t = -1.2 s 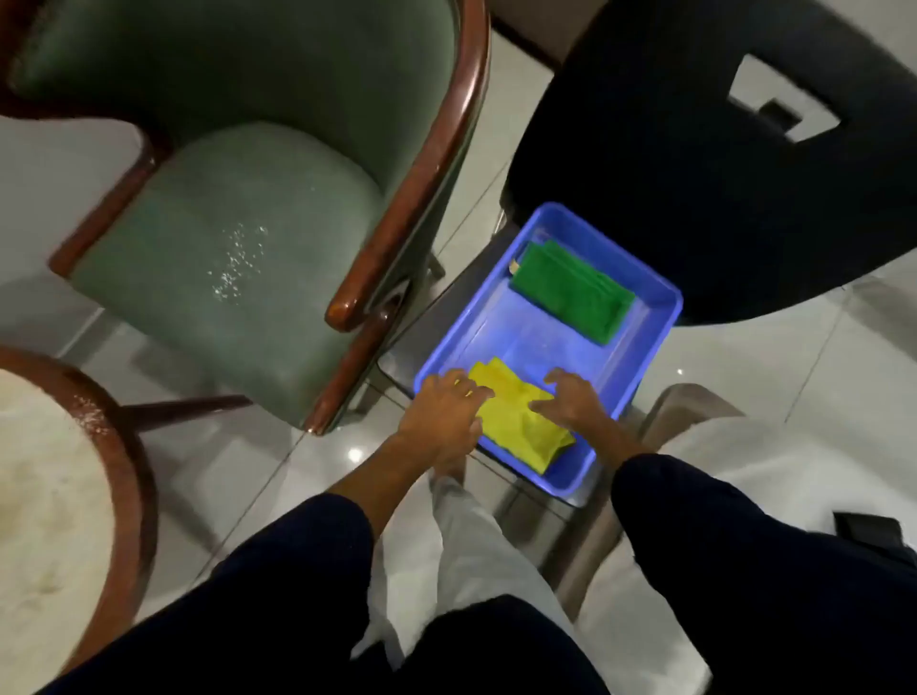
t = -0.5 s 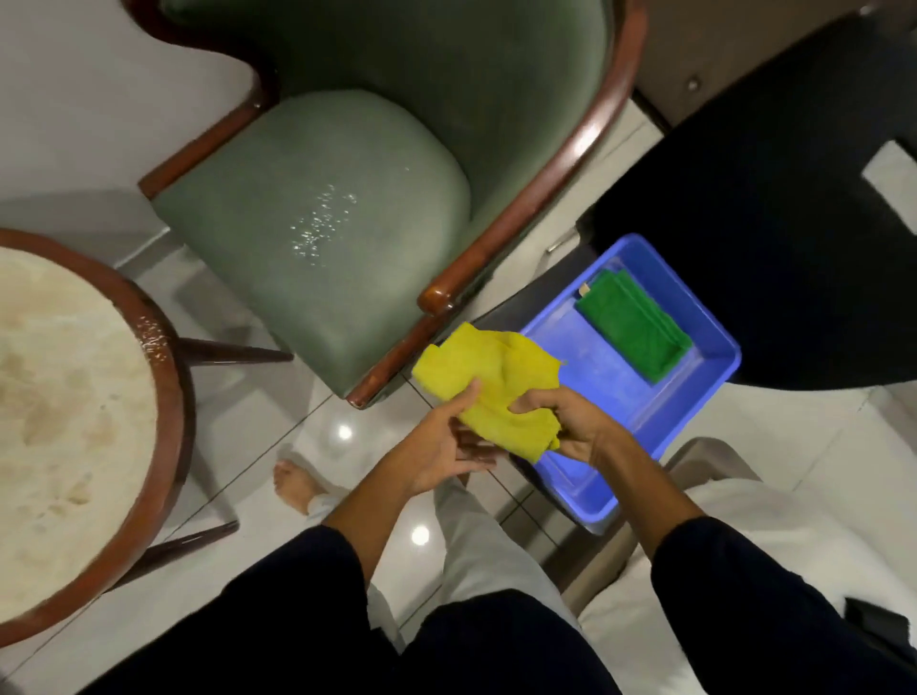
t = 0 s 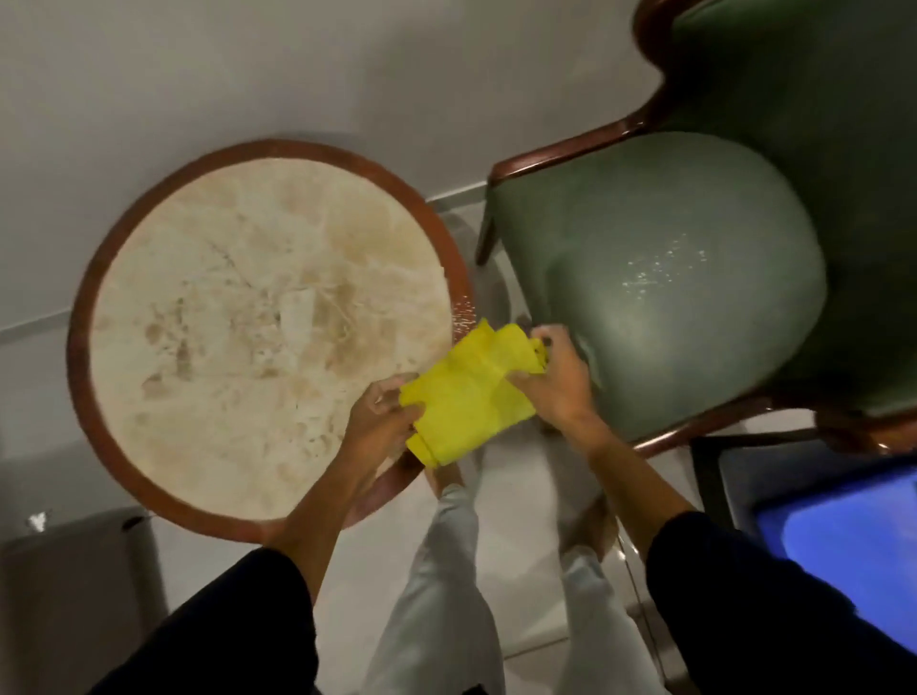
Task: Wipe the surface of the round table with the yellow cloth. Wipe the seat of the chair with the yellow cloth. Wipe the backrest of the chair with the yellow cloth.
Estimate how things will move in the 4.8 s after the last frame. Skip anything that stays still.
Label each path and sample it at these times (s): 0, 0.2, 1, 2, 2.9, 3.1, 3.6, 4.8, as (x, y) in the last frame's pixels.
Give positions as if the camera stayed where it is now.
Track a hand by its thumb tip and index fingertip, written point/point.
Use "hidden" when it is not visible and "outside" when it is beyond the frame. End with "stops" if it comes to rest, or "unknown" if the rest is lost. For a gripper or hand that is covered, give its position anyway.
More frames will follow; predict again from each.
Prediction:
yellow cloth: (473, 391) (433, 355) (375, 337) (663, 288) (571, 228) (577, 327) (699, 266) outside
left hand: (421, 412)/(417, 385) (360, 391)/(357, 363) (306, 305)/(300, 288) (590, 291)/(581, 258) (503, 255)/(486, 228) (505, 257)/(487, 230) (575, 206)/(551, 184) outside
right hand: (515, 377)/(530, 340) (429, 345)/(468, 312) (368, 375)/(349, 341) (698, 271)/(754, 246) (532, 248)/(551, 205) (553, 346)/(558, 300) (653, 254)/(691, 221) outside

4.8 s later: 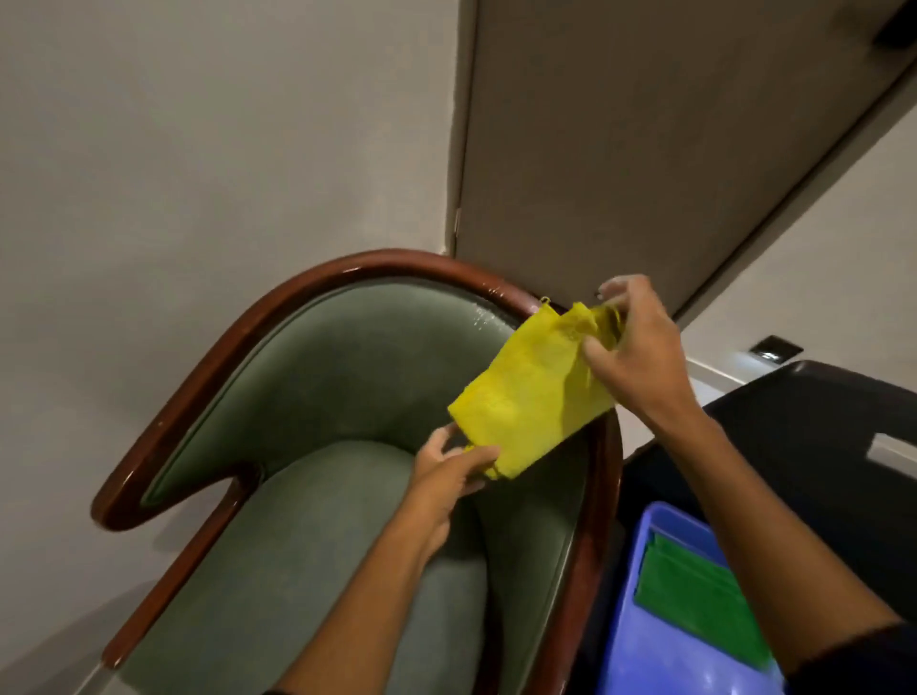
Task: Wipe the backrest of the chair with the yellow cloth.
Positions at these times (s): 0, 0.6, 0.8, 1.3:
yellow cloth: (536, 387) (463, 309) (373, 293) (477, 313)
left hand: (497, 457)/(474, 428) (286, 398)/(221, 330) (289, 403)/(220, 334) (282, 411)/(220, 336)
right hand: (586, 350)/(598, 303) (450, 290)/(488, 251) (355, 288)/(375, 244) (490, 303)/(500, 260)

